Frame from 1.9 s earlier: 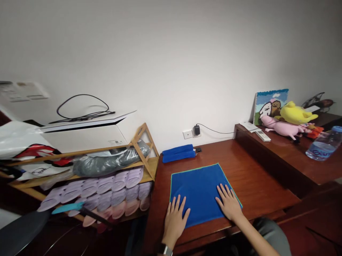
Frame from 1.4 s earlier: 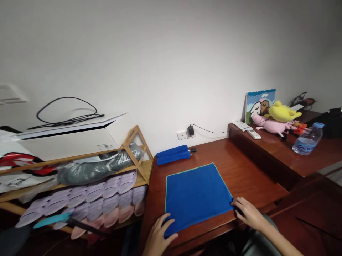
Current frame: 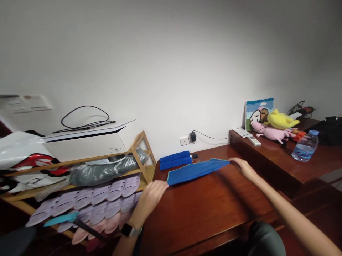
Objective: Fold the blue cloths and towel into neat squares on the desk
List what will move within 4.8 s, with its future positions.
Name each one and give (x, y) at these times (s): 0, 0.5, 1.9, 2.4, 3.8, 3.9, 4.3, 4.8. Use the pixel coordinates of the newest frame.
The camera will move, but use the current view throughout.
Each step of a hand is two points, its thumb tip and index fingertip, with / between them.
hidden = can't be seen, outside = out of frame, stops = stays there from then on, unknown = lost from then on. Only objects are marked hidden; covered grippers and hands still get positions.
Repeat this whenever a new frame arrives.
blue cloth with green trim: (197, 171) (199, 192) (208, 207) (208, 202) (205, 201) stops
left hand: (165, 188)/(169, 187) (188, 218)/(192, 218) (200, 216)/(196, 204) (201, 188)/(199, 180) (206, 179)/(205, 173) (201, 179)/(200, 173) (193, 182)/(191, 175) (197, 195)/(194, 187)
right hand: (232, 163)/(227, 162) (226, 191)/(222, 186) (212, 184)/(209, 177) (212, 178)/(212, 171) (210, 177)/(210, 170) (210, 176)/(210, 170) (211, 178)/(211, 171) (216, 186)/(216, 178)

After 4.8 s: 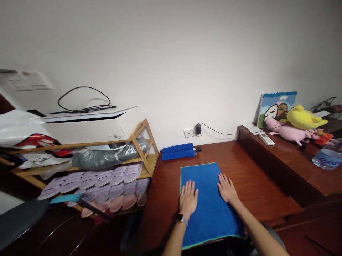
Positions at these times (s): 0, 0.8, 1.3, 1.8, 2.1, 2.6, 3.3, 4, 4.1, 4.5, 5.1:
left hand: (197, 190)/(195, 181) (205, 201)/(203, 190) (202, 213)/(200, 198) (191, 190)/(190, 181) (190, 176)/(188, 169) (200, 182)/(199, 174) (189, 213)/(184, 199) (198, 206)/(195, 192) (209, 202)/(206, 189) (191, 201)/(186, 190) (194, 198)/(190, 186)
right hand: (218, 183)/(218, 174) (223, 199)/(223, 187) (225, 211)/(224, 197) (219, 184)/(219, 177) (210, 171)/(210, 164) (217, 181)/(218, 173) (222, 201)/(222, 190) (224, 207)/(223, 194) (224, 207)/(224, 194) (224, 208)/(223, 195) (215, 184)/(216, 176)

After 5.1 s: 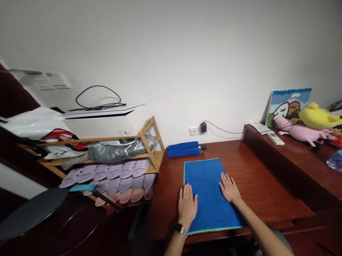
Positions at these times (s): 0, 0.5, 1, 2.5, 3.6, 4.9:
blue cloth with green trim: (209, 193) (209, 193) (209, 193) (209, 193) (228, 185) (236, 178)
left hand: (198, 193)/(194, 182) (202, 184)/(199, 176) (197, 185)/(193, 176) (187, 167)/(186, 162) (168, 175)/(167, 170) (168, 175)/(166, 170)
right hand: (219, 182)/(220, 174) (220, 182)/(221, 174) (216, 173)/(217, 166) (213, 167)/(216, 160) (221, 183)/(222, 174) (227, 179)/(227, 170)

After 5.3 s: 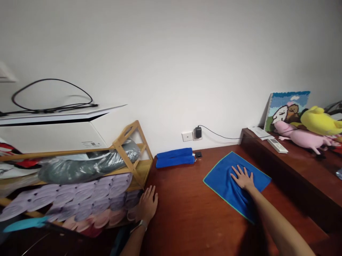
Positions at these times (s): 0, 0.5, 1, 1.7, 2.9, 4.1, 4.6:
blue cloth with green trim: (237, 183) (243, 181) (234, 175) (236, 180) (230, 162) (233, 165) (233, 165)
long blue towel: (175, 161) (175, 161) (175, 161) (175, 161) (175, 161) (173, 171) (178, 209)
left hand: (156, 194)/(155, 186) (155, 194)/(155, 186) (155, 194)/(154, 187) (217, 203)/(215, 189) (209, 158)/(208, 154) (149, 205)/(154, 195) (190, 231)/(193, 218)
right hand: (232, 174)/(233, 167) (230, 179)/(231, 169) (232, 175)/(234, 166) (249, 188)/(251, 178) (238, 158)/(238, 153) (185, 187)/(181, 188) (200, 222)/(198, 222)

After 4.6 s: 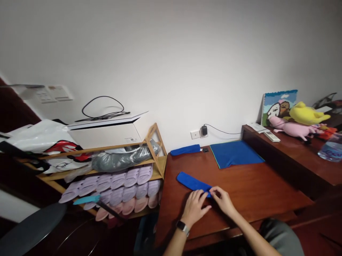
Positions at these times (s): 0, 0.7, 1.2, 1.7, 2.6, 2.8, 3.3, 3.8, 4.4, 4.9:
long blue towel: (194, 184) (204, 192) (206, 194) (216, 193) (215, 167) (219, 176) (218, 192) (214, 204) (218, 202) (218, 202)
left hand: (204, 200)/(205, 191) (213, 184)/(215, 182) (221, 213)/(219, 212) (160, 193)/(162, 188) (150, 164)/(150, 162) (156, 195)/(157, 193) (172, 226)/(173, 222) unknown
right hand: (211, 190)/(210, 192) (221, 201)/(218, 192) (219, 185)/(220, 187) (277, 160)/(276, 155) unknown

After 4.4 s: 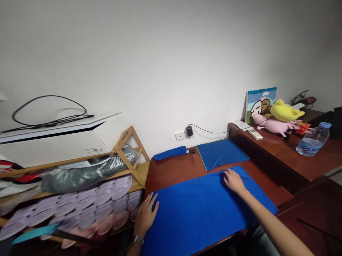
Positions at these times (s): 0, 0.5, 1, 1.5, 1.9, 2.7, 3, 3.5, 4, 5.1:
left hand: (157, 202)/(157, 194) (157, 202)/(156, 194) (156, 203)/(156, 195) (156, 203)/(156, 195) (154, 204)/(155, 196) (157, 203)/(157, 194) (156, 201)/(157, 192) (162, 199)/(162, 189) (162, 197)/(162, 188) (159, 200)/(157, 190)
right hand: (225, 178)/(222, 173) (206, 172)/(202, 170) (234, 162)/(232, 159) (223, 159)/(222, 156) (202, 158)/(202, 154) (232, 178)/(231, 171) (230, 175)/(230, 168) (184, 193)/(183, 184) (240, 174)/(241, 167) (236, 174)/(237, 167)

